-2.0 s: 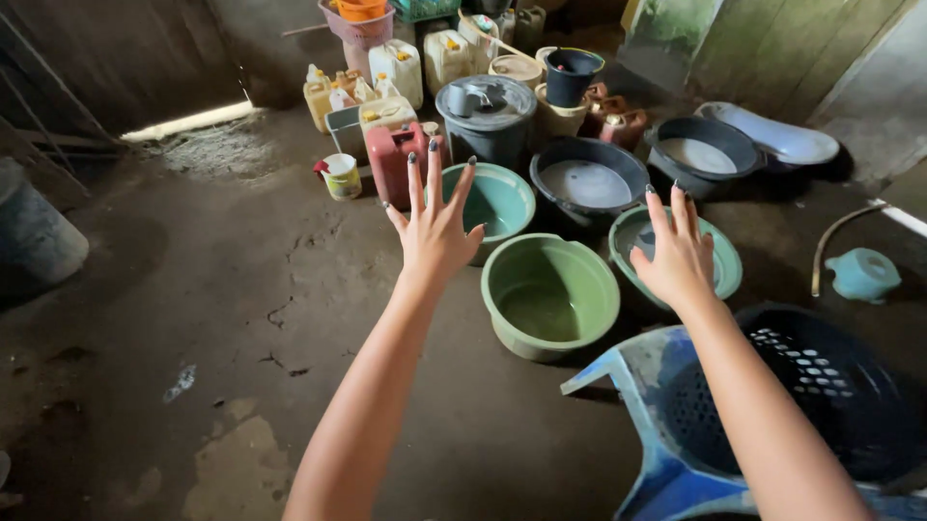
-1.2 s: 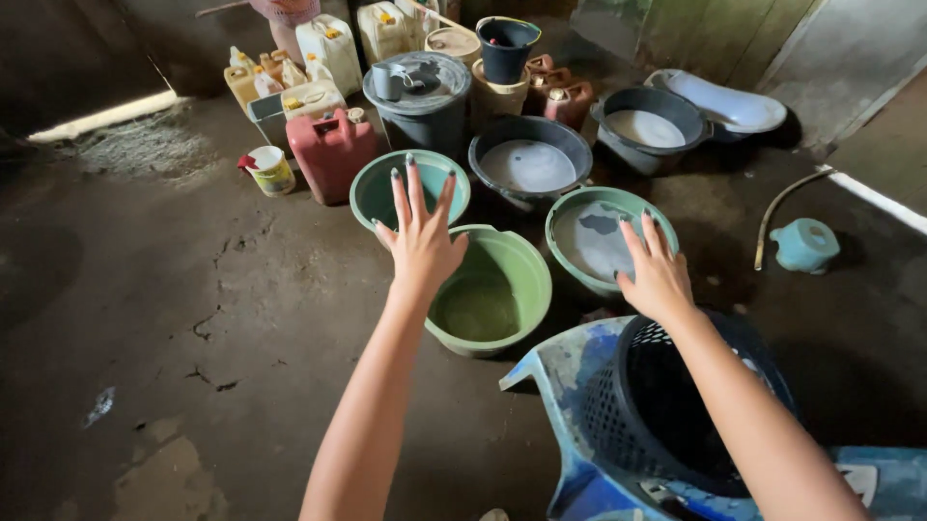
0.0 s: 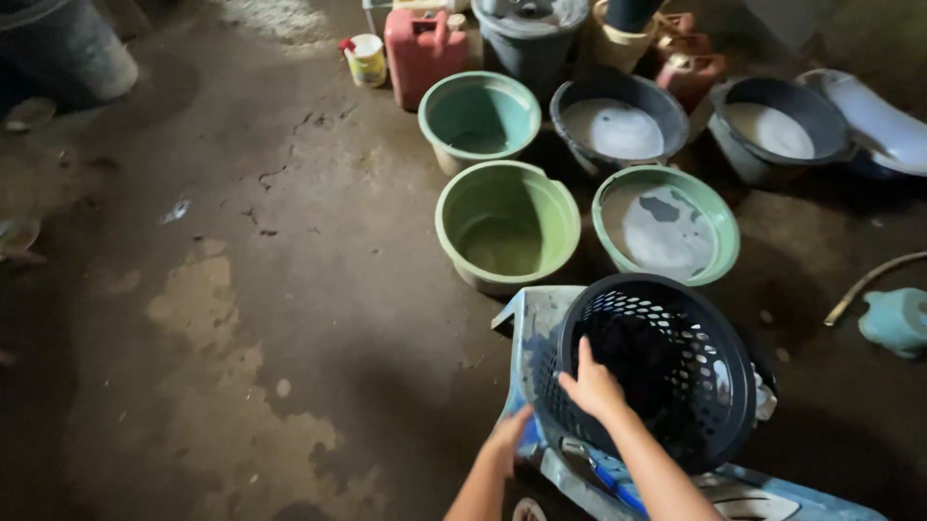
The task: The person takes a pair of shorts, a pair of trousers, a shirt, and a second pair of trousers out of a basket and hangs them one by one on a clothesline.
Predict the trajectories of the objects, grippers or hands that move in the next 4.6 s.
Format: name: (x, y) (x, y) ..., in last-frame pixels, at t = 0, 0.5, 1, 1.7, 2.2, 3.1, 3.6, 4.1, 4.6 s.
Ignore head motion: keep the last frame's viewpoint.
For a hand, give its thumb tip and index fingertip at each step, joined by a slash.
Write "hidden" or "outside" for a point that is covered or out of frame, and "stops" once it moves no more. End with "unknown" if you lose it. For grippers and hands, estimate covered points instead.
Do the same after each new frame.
blue plastic chair: (579, 427) (566, 415) (489, 406) (485, 404) (485, 404) (485, 404) (485, 404) (485, 404) hidden
black perforated laundry basket: (655, 372) (644, 368) (563, 332) (553, 329) (553, 329) (553, 329) (553, 329) (553, 329) hidden
black trousers: (637, 369) (637, 369) (637, 369) (535, 329) (531, 317) (570, 236) (458, 225) (384, 71) (125, 119)
left hand: (533, 402)/(515, 413) (522, 412)/(512, 394) (409, 277)/(419, 288) (516, 302)/(510, 269) (509, 319)/(503, 267) (538, 174)/(563, 166) (289, 158)/(320, 150) (332, 197)/(310, 190) (105, 89)/(120, 54)
right hand: (563, 377)/(587, 337) (551, 361)/(566, 333) (543, 338)/(558, 298) (538, 358)/(567, 312) (556, 313)/(560, 287) (573, 281)/(564, 262) (609, 202)/(604, 181) outside (222, 15)/(190, 5)

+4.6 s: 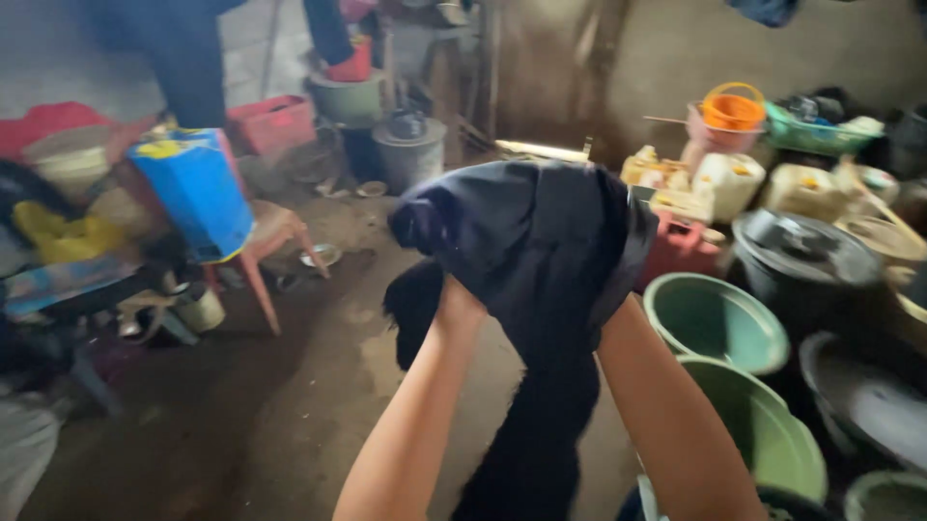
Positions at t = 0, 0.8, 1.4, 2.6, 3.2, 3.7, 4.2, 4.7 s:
black trousers: (529, 282) (431, 188) (403, 146) (441, 75) (415, 85) (421, 74) (412, 73) (400, 58)
left hand: (469, 230)/(484, 211) (392, 119)/(383, 102) (383, 82)/(383, 69) (388, 7)/outside outside (386, 23)/(388, 7) (383, 69)/(380, 68) (379, 16)/(375, 15)
right hand: (562, 208)/(543, 196) (486, 189)/(460, 168) (420, 107)/(413, 99) (488, 24)/(486, 24) (438, 63)/(428, 49) (410, 24)/(406, 21) (405, 14)/(402, 15) outside

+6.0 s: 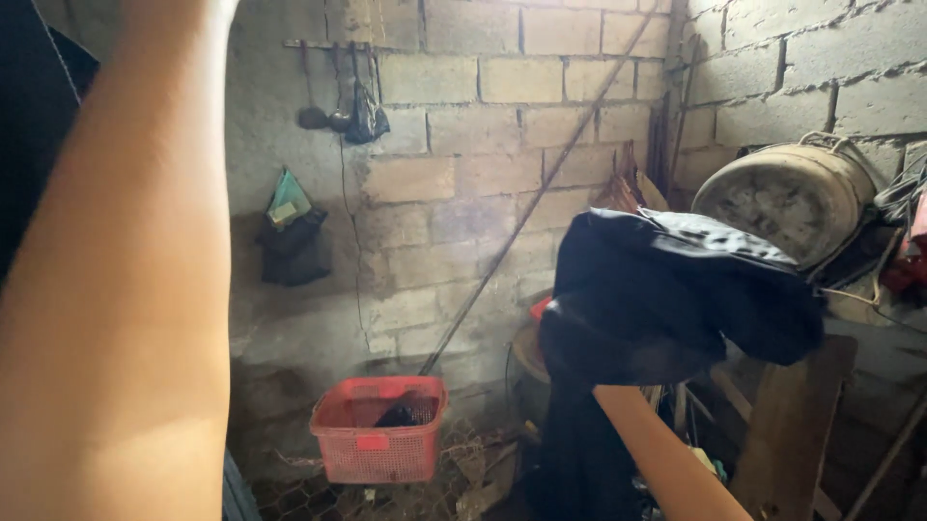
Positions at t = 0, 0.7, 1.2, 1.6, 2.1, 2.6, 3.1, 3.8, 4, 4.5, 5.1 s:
black trousers: (645, 318) (575, 195) (415, 165) (427, 221) (416, 234) (377, 244) (372, 224) (372, 150) (360, 157) (322, 146) (429, 126)
right hand: (571, 299)/(574, 273) (493, 49)/(507, 19) (352, 21)/outside (352, 12)/(367, 18) (445, 99)/(481, 93) (446, 106)/(446, 98) (456, 52)/(446, 61) (599, 13)/(601, 28) (537, 8)/(530, 16) outside outside

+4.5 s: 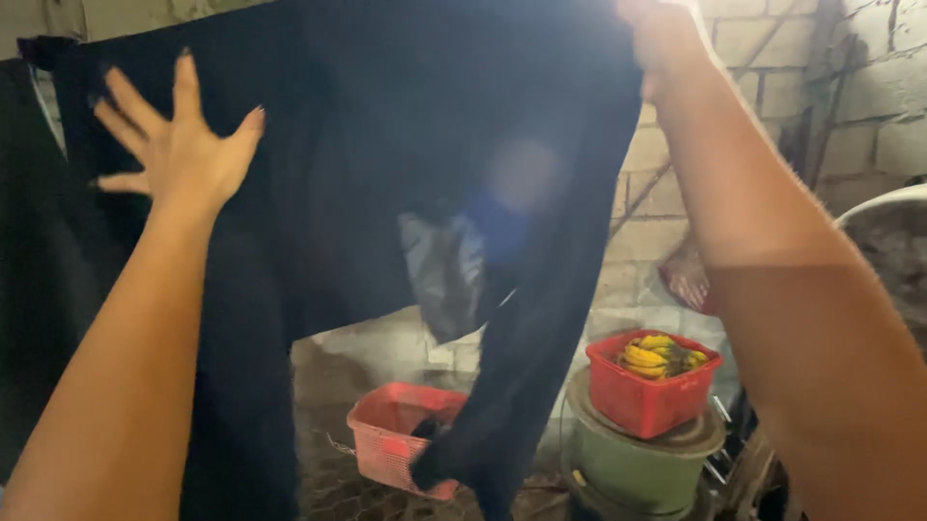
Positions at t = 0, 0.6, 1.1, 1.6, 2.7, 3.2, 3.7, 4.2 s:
black trousers: (384, 195) (501, 165) (529, 163) (566, 169) (665, 174) stops
left hand: (261, 123)/(179, 61) (421, 146)/(345, 70) (386, 122)/(295, 71) (423, 142)/(325, 83) (622, 234)/(581, 156) (741, 455)/(740, 352) outside outside
right hand: (617, 4)/(603, 8) outside outside outside outside (862, 338)/outside outside unknown

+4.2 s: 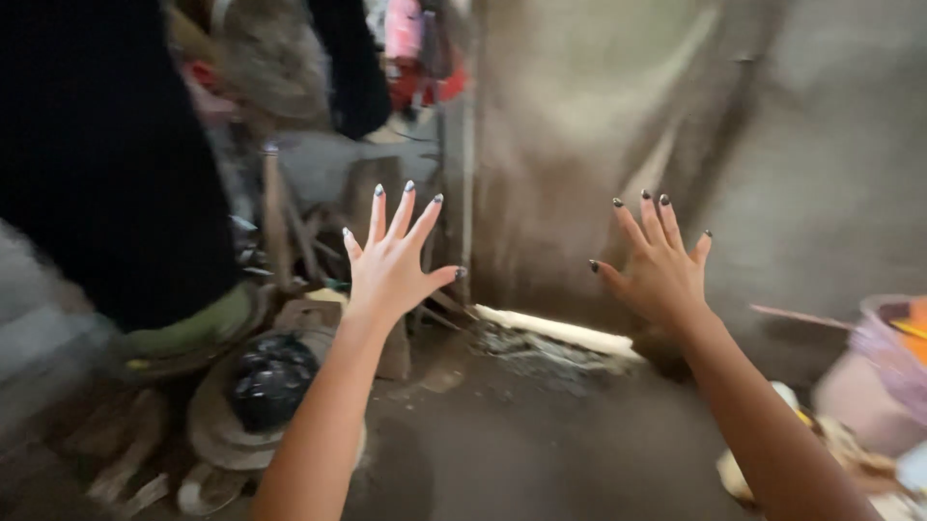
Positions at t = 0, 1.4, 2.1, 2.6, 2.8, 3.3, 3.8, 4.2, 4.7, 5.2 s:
left hand: (455, 273)/(435, 201) outside outside unknown

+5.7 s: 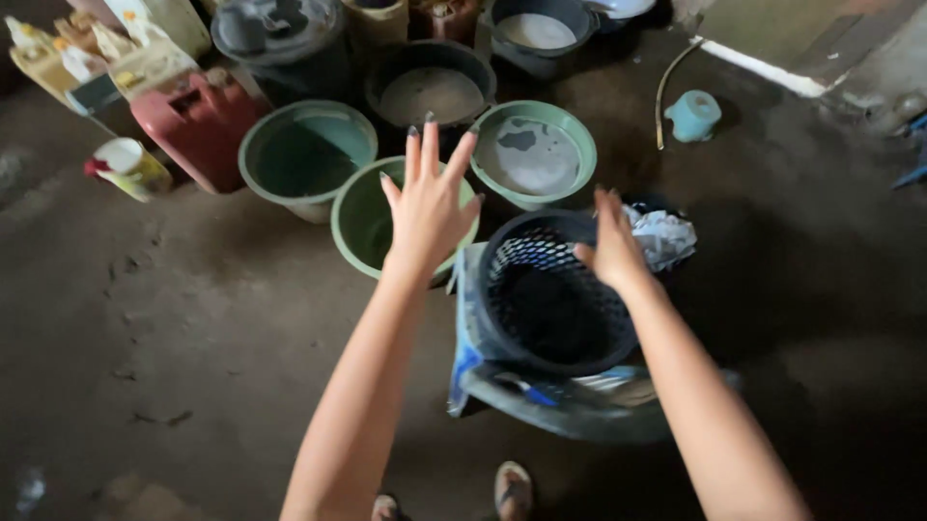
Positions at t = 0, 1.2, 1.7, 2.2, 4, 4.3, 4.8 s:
black shirt: (550, 316) (565, 256) (622, 142) (530, 78) outside outside outside
left hand: (477, 203)/(469, 133) (543, 308)/(511, 242) (610, 170)/(597, 143) outside outside outside outside
right hand: (577, 248)/(601, 188) (589, 221)/(580, 224) (694, 66)/(661, 55) (556, 242)/(583, 211) unknown

